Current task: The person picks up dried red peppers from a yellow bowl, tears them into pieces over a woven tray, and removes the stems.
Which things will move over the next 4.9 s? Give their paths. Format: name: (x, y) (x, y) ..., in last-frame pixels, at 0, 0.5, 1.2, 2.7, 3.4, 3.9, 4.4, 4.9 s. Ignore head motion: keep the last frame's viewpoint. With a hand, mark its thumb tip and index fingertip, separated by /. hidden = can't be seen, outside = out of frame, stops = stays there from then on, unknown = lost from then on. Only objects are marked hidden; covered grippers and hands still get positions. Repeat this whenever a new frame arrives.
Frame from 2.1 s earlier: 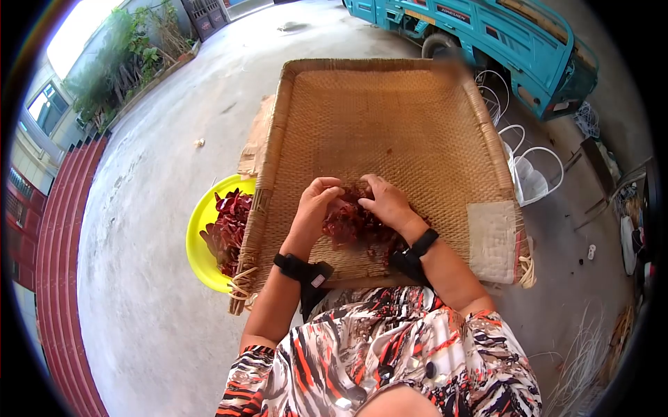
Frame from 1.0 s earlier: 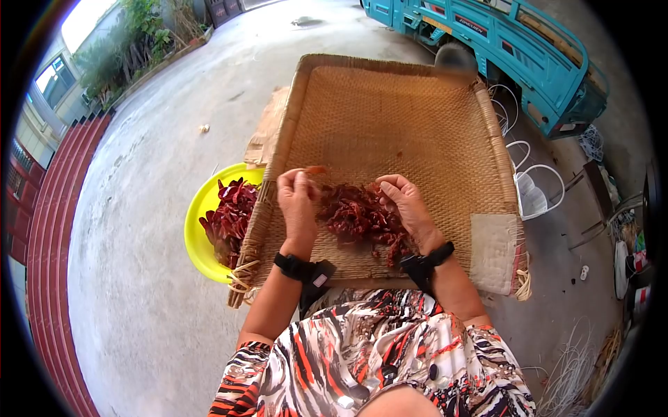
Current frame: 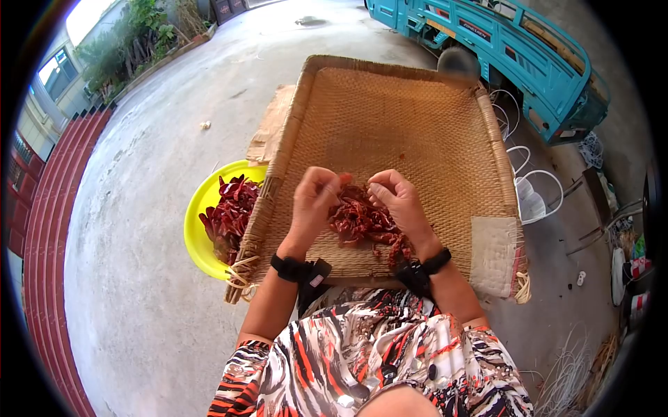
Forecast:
left hand: (335, 178)/(336, 179) (270, 168)/(261, 157) (336, 183)/(335, 183) (228, 181)/(239, 176) (347, 198)/(346, 198) (340, 192)/(344, 197) (352, 200)/(357, 199) (254, 177)/(245, 171)
right hand: (372, 188)/(371, 185) (362, 212)/(366, 205) (365, 202)/(364, 198) (367, 217)/(372, 211) (361, 212)/(364, 209) (364, 212)/(365, 207) stops

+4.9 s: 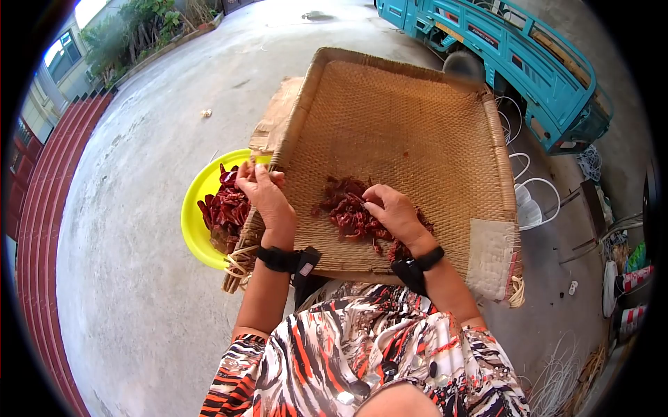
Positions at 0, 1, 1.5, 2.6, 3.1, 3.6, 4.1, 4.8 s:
dried red pepper: hidden (363, 199) (275, 145) hidden hidden hidden hidden hidden
dried red pepper: hidden hidden hidden (365, 195) (272, 146) hidden hidden hidden
long dried red pepper: hidden hidden hidden hidden hidden hidden (351, 188) (314, 163)
left hand: (258, 165)/(249, 159) (363, 204)/(360, 204) (283, 157)/(287, 155) (359, 200)/(357, 204) (274, 158)/(282, 157) (296, 164)/(299, 158) (335, 180)/(334, 179) (297, 164)/(295, 161)
right hand: (367, 205)/(368, 197) (370, 197)/(368, 191) (367, 206)/(364, 196) (373, 195)/(374, 190) (389, 186)/(391, 175) (365, 199)/(367, 180) (358, 198)/(357, 186) (375, 185)/(371, 184)

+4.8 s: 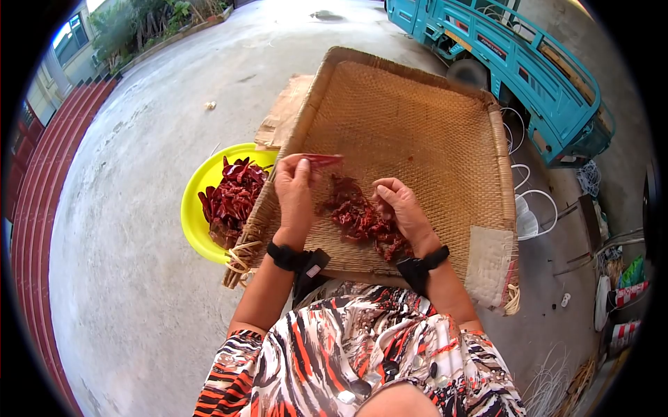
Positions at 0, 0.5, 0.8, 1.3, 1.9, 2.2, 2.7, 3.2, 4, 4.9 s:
thin dried red pepper: hidden (378, 193) (369, 197) (339, 159) hidden hidden hidden hidden hidden hidden
left hand: (304, 161)/(303, 158) (344, 174)/(344, 169) (366, 206)/(364, 203) (330, 165)/(334, 169) (368, 203)/(362, 203) (367, 210)/(360, 213) (351, 185)/(349, 195) (289, 160)/(287, 152) (351, 186)/(348, 183) (285, 161)/(283, 157)
right hand: (381, 187)/(376, 185) (385, 186)/(383, 176) (380, 189)/(381, 175) (394, 179)/(387, 174) (411, 167)/(384, 166) (405, 168)/(379, 165) (393, 169)/(384, 168) (349, 186)/(351, 170) (354, 196)/(354, 189) (371, 189)/(372, 184)

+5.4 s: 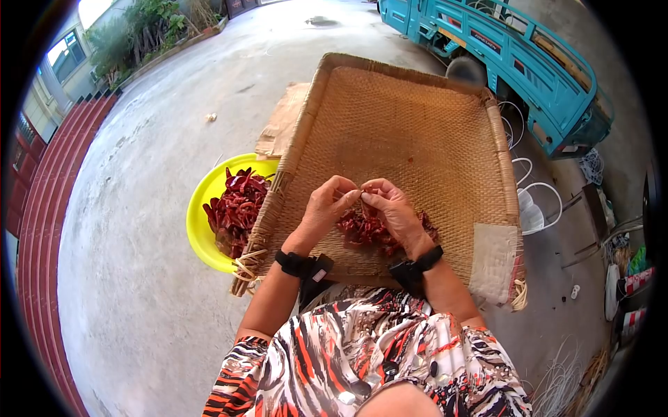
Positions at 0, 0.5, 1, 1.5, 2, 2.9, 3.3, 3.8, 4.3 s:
dried red pepper: (366, 192) (361, 195) (344, 191) hidden hidden hidden hidden hidden hidden
left hand: (355, 193)/(353, 192) (352, 190)/(356, 197) (336, 178)/(338, 183) (258, 169)/(241, 164) (353, 192)/(351, 191) (345, 209)/(352, 203) (342, 212)/(342, 204) (344, 207)/(344, 197) (352, 206)/(351, 193)
right hand: (367, 194)/(364, 187) (374, 190)/(372, 183) (379, 189)/(378, 184) (378, 186)/(371, 181) (362, 202)/(359, 197) (377, 191)/(372, 187) (378, 192)/(373, 187) (372, 193)/(368, 186) (378, 192)/(373, 187)

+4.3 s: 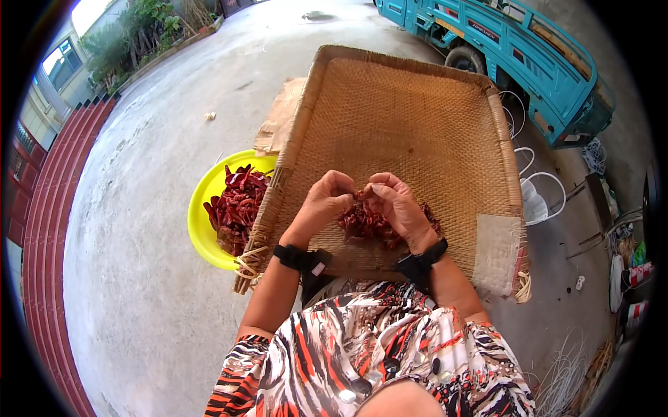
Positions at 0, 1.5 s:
left hand: (352, 200)/(350, 186) (333, 192)/(335, 187)
right hand: (377, 185)/(372, 179) (376, 212)/(371, 209)

